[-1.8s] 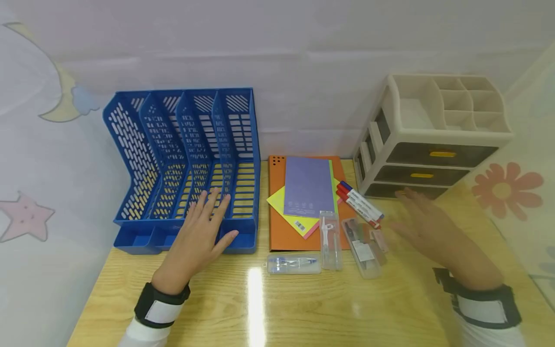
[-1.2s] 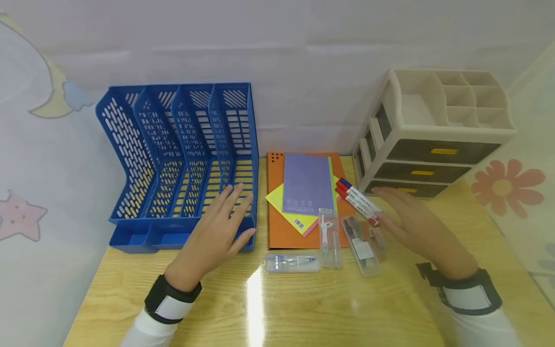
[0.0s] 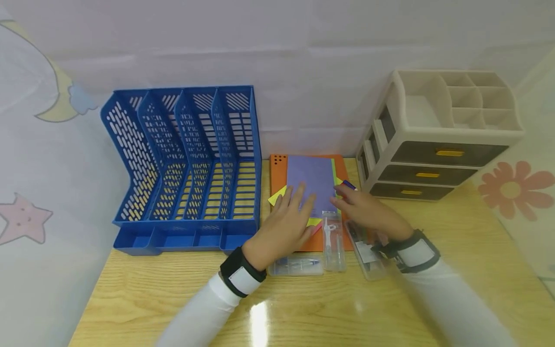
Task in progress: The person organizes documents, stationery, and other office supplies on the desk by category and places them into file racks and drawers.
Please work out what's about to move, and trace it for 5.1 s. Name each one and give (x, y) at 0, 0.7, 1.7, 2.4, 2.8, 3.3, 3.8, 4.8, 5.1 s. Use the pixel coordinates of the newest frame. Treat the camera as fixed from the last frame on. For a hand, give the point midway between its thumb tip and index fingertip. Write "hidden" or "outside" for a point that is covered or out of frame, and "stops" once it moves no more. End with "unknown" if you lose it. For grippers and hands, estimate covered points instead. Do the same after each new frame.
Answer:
purple notebook with green spine: (311, 185) (311, 186) (313, 179) (316, 166) (304, 167) (287, 168) (285, 167) (307, 178) (300, 181)
left hand: (322, 211) (318, 215) (316, 214) (313, 183) (305, 172) (292, 168) (288, 170) (296, 184) (296, 186)
right hand: (338, 194) (339, 193) (342, 190) (345, 183) (331, 191) (312, 202) (302, 214) (335, 179) (330, 184)

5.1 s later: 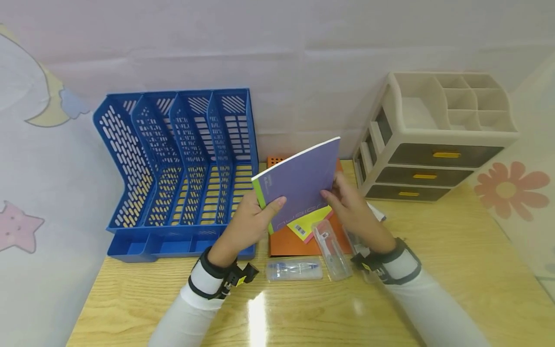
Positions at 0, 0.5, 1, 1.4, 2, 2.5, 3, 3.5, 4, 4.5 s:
purple notebook with green spine: (297, 184) (256, 180) (199, 163) (188, 157) (214, 149) (226, 143) (238, 140) (243, 145) (247, 155) (249, 158)
left hand: (293, 189) (255, 187) (200, 177) (188, 168) (213, 154) (226, 144) (238, 143) (244, 143) (254, 155) (253, 163)
right hand: (328, 187) (325, 192) (345, 191) (355, 202) (370, 216) (366, 215) (367, 212) (368, 210) stops

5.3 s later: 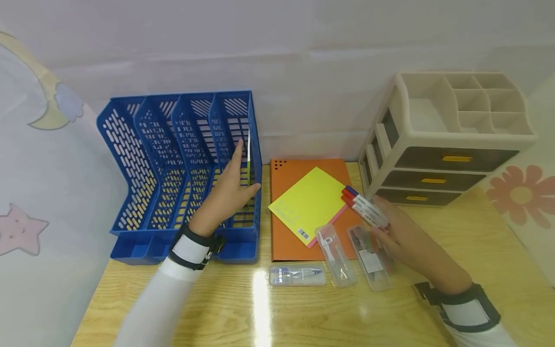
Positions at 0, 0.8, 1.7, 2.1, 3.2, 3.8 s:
left hand: (256, 161) (275, 192) (302, 218) stops
right hand: (378, 215) (358, 213) (340, 215) (336, 215) (334, 219) (332, 219)

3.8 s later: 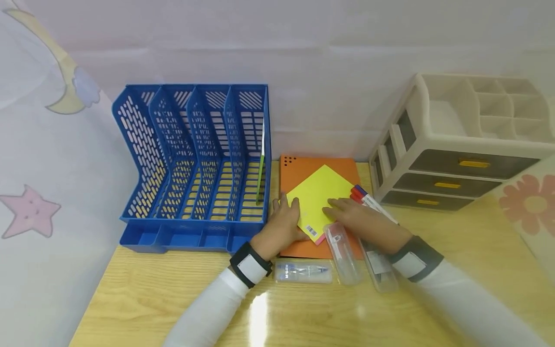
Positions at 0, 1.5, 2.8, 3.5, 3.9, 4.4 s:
yellow notebook with pink spine: (318, 201) (319, 201) (320, 193) (325, 179) (327, 183) (325, 195)
left hand: (310, 219) (314, 220) (318, 216) (309, 183) (303, 178) (322, 190)
right hand: (341, 219) (349, 221) (357, 229) (358, 185) (372, 190) (359, 187)

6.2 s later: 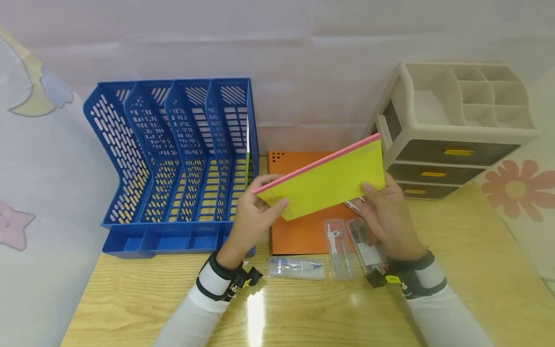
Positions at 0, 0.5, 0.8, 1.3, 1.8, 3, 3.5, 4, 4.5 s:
yellow notebook with pink spine: (324, 179) (327, 185) (321, 192) (310, 195) (274, 195) (186, 165) (206, 147) (227, 146) (236, 150)
left hand: (290, 190) (305, 177) (317, 195) (286, 213) (268, 202) (186, 162) (212, 144) (231, 139) (243, 143)
right hand: (369, 175) (361, 178) (349, 184) (343, 183) (355, 178) (366, 207) (368, 209) stops

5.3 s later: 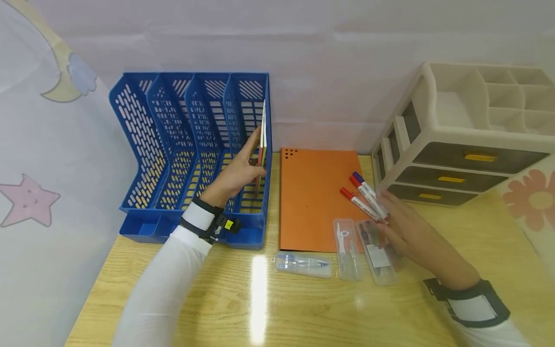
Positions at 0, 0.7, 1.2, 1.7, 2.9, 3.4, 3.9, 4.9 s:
left hand: (268, 148) (268, 154) (277, 172) (307, 194) (299, 205) (295, 202) (293, 199) (300, 196)
right hand: (383, 213) (383, 211) (375, 205) (357, 206) (349, 220) stops

